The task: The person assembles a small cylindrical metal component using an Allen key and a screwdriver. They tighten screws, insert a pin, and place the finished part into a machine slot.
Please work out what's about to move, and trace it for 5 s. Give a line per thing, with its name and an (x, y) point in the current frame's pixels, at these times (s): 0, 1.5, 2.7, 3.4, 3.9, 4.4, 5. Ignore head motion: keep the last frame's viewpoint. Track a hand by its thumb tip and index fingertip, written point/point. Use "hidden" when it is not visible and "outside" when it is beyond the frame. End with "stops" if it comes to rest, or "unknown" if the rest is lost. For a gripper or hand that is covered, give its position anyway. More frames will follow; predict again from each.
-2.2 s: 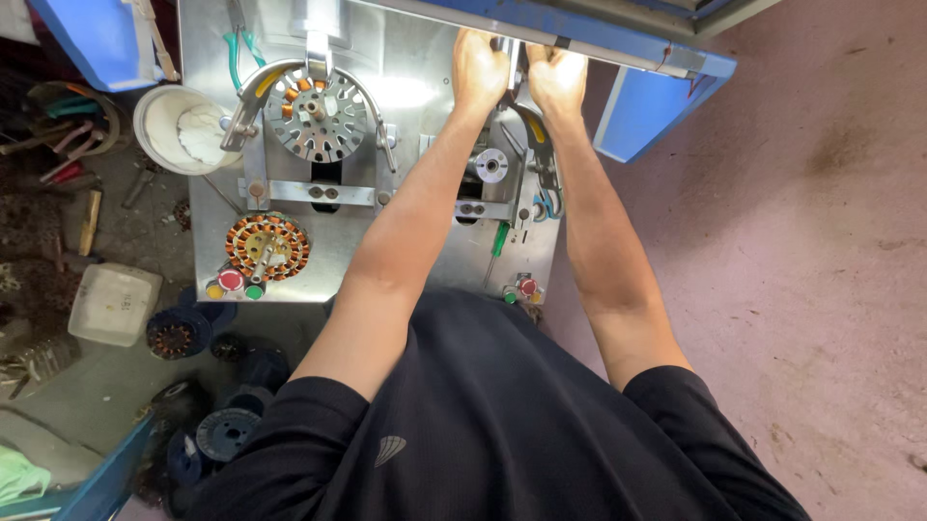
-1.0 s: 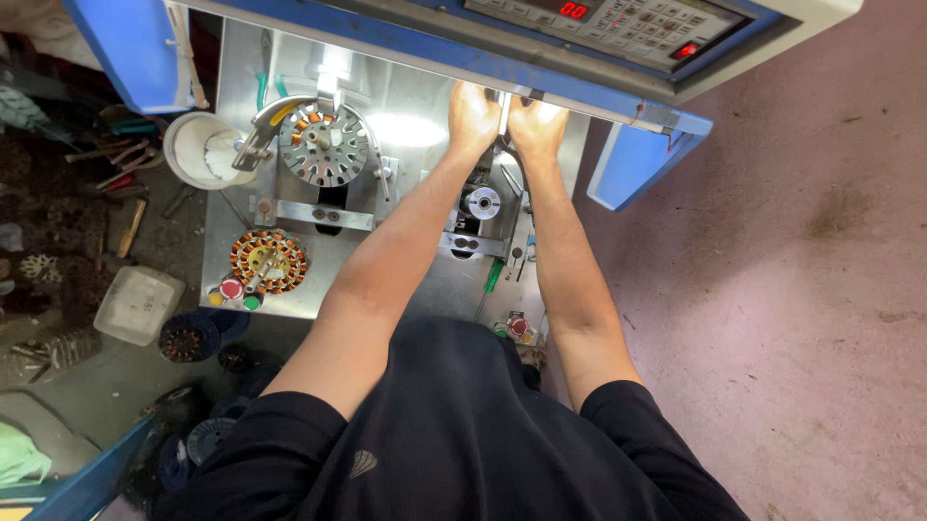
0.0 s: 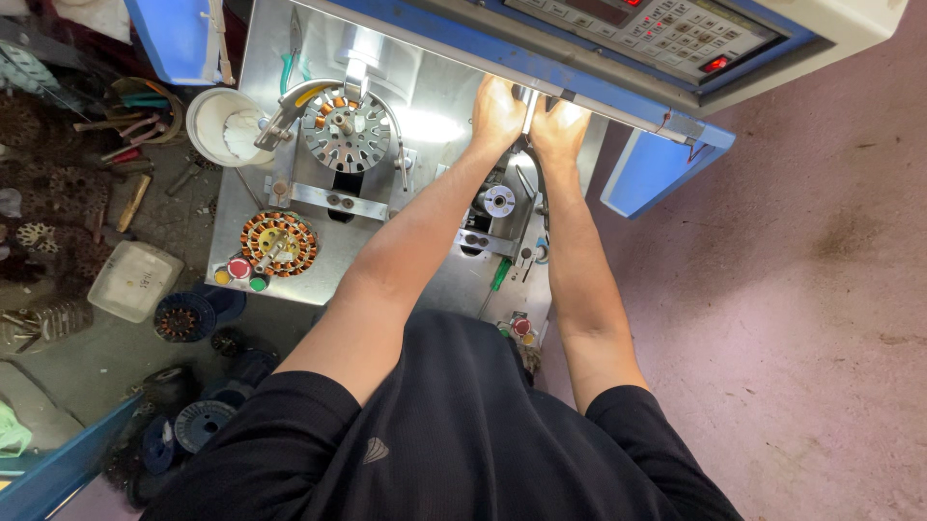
Allen key: hidden hidden hidden hidden hidden (403, 251) (439, 245)
left hand: (536, 86)/(526, 67) (521, 83)/(523, 67) (526, 86)/(524, 68) (533, 83)/(524, 76) (502, 146)/(498, 144) (366, 256)/(363, 252) (354, 247)/(332, 237)
right hand: (540, 88)/(558, 73) (540, 85)/(554, 70) (542, 94)/(547, 76) (548, 94)/(551, 87) (566, 148)/(573, 144) (383, 250)/(386, 241) (404, 249)/(406, 240)

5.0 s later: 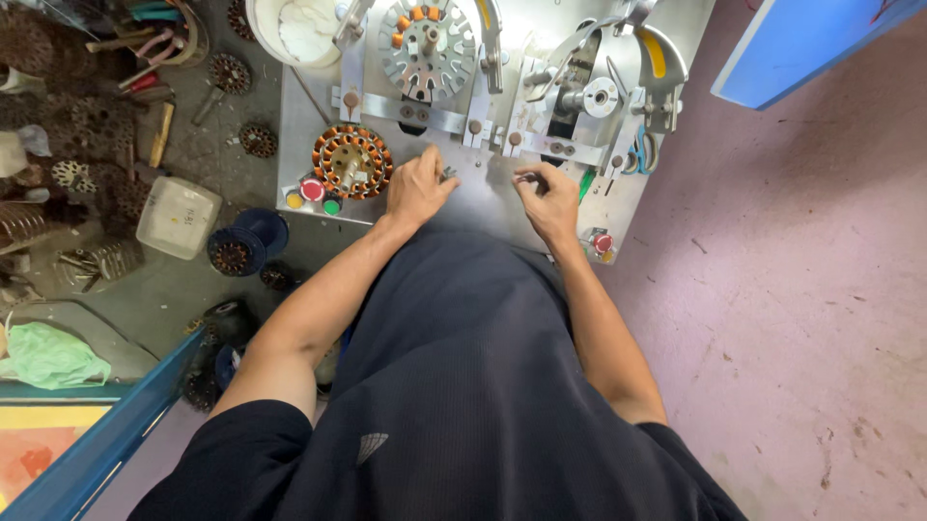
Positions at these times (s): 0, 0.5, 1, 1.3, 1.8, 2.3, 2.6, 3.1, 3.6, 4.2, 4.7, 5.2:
cylindrical metal component: outside outside outside outside outside (635, 8) (652, 16) (593, 175) (520, 219) (502, 183) (513, 175) (511, 174)
Allen key: (527, 177) (545, 195) (556, 197) (556, 197) (556, 197) (556, 197) (556, 197) (556, 197) (556, 197) (556, 188) (553, 178) (535, 178)
left hand: (460, 182)/(437, 171) (467, 147)/(437, 153) (462, 104)/(428, 72) (502, 142)/(482, 140) (496, 156)/(479, 155) (489, 112)/(460, 119) (509, 132)/(488, 128) (533, 151)/(539, 164) (525, 191)/(535, 231) (511, 162)/(525, 203) (553, 205)/(531, 149) (542, 185)/(528, 142)
right hand: (518, 182)/(520, 172) (546, 183)/(551, 171) outside outside outside outside outside (581, 143)/(595, 137) (516, 202)/(541, 197) (561, 199)/(562, 189) (571, 189)/(572, 179) (549, 184)/(541, 165)

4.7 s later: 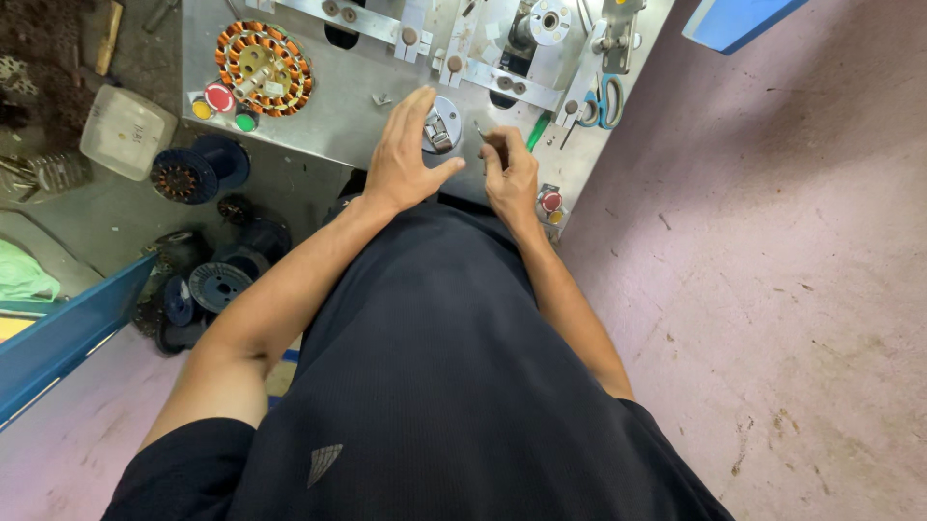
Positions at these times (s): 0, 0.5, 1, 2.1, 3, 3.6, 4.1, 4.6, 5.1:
cylindrical metal component: (440, 126) (434, 123) (427, 128) (431, 131) (430, 144) (410, 153) stops
Allen key: (482, 133) (459, 131) (454, 131) hidden (464, 157) (444, 151) (484, 138) (440, 168) (464, 149)
left hand: (456, 163)/(428, 94) (449, 140)/(430, 86) (453, 145)/(428, 93) (431, 150)/(441, 124) (433, 179)/(414, 130) (409, 184)/(419, 133) stops
right hand: (485, 148)/(487, 136) (457, 139)/(447, 115) (450, 140)/(445, 114) (471, 136)/(443, 131) (462, 176)/(462, 149) (446, 181)/(431, 155) (461, 159)/(465, 148) (431, 173)/(429, 164) (436, 160)/(451, 165)

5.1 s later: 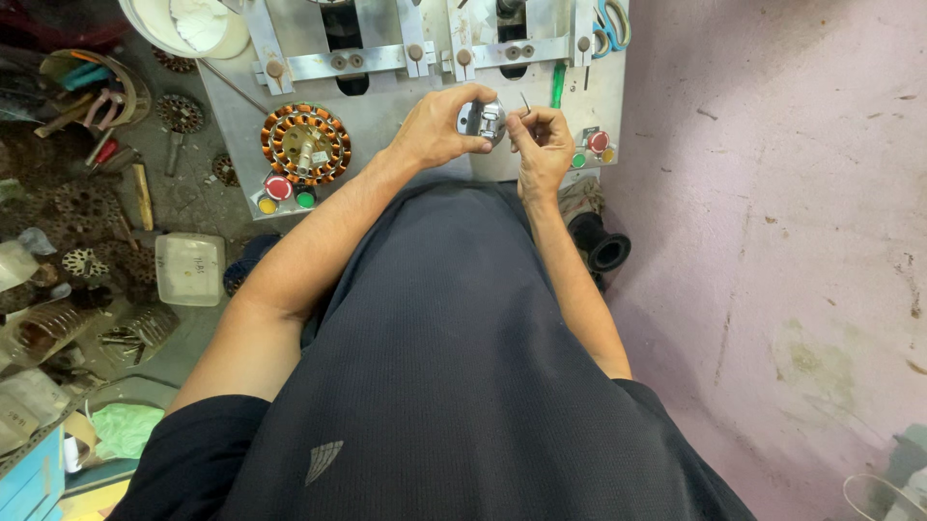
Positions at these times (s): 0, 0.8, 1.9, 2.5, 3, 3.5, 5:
right hand: (510, 118)/(525, 116) (511, 119)/(534, 106) (525, 112)/(530, 111) (504, 109)/(523, 98) (513, 107)/(519, 90) (504, 112)/(513, 107) (522, 93)/(523, 87)

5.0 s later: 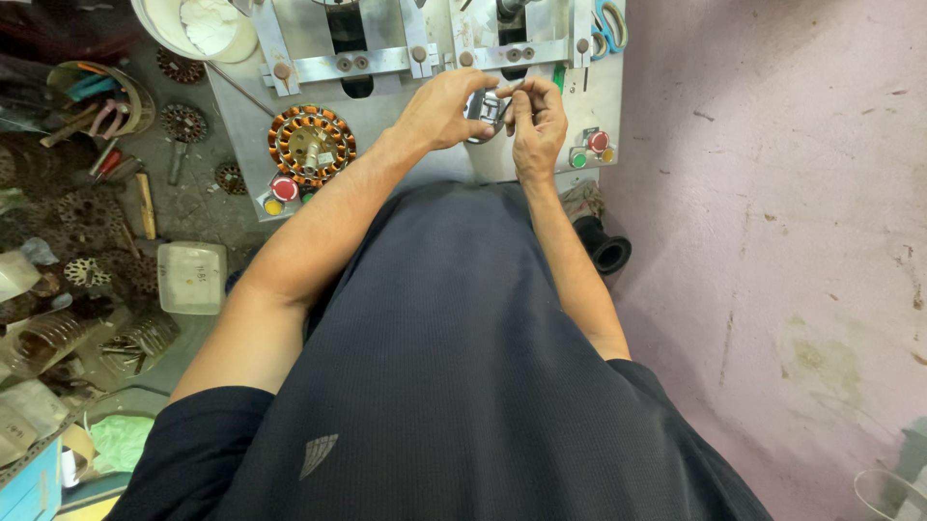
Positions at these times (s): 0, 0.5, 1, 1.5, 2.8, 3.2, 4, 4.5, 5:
cylindrical metal component: (485, 111) (486, 110) (485, 111) (482, 111) (478, 112) (478, 115) (478, 115) (480, 112) (525, 116)
Allen key: (508, 98) (498, 110) (517, 102) (511, 104) (542, 110) (545, 110) (533, 108) hidden hidden
left hand: (488, 133)/(492, 84) (489, 132)/(492, 81) (487, 135)/(492, 82) (487, 134)/(492, 83) (459, 126)/(457, 85) (460, 118)/(460, 91) (431, 138)/(432, 137) (440, 139)/(431, 118) (468, 156)/(463, 93)
right hand: (519, 92)/(521, 86) (492, 122)/(509, 99) (517, 100)/(521, 93) (512, 106)/(508, 96) (571, 110)/(569, 103) (567, 105)/(560, 105) (528, 124)/(536, 119) (480, 121)/(505, 96) (550, 112)/(513, 79)

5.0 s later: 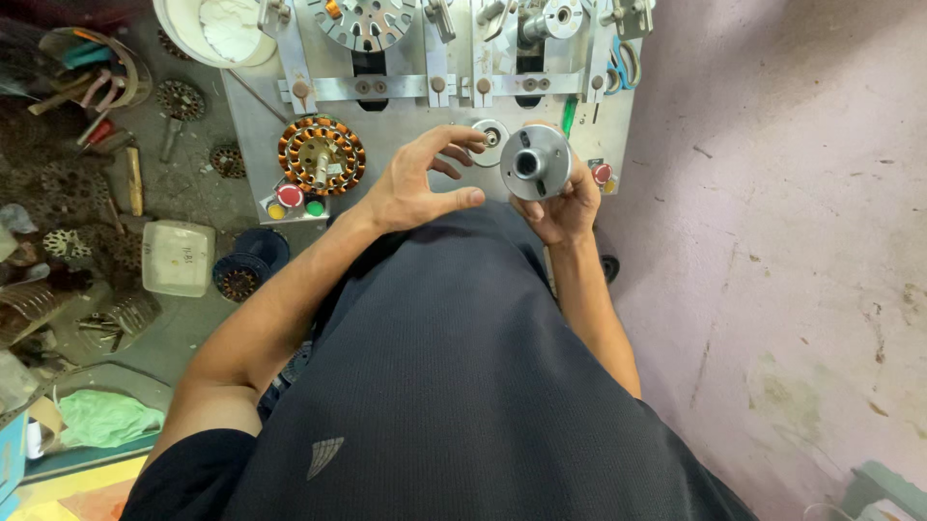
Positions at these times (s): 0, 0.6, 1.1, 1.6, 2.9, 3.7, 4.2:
cylindrical metal component: (536, 162) (565, 188) (504, 187) (456, 143) (459, 173) stops
Allen key: hidden (533, 141) (533, 141) (533, 141) (536, 132) (504, 197) (501, 198)
left hand: (481, 198)/(481, 138) (481, 168)/(482, 145) (490, 191)/(513, 147) (439, 124)/(460, 118) (435, 164)/(473, 144) (448, 171)/(468, 142) (428, 134)/(462, 126)
right hand: (561, 162)/(529, 126) (584, 185)/(567, 158) (502, 199)/(532, 160) (427, 195)/(453, 94) (532, 134)/(550, 136) (522, 217)/(523, 200) (507, 223)/(502, 209)

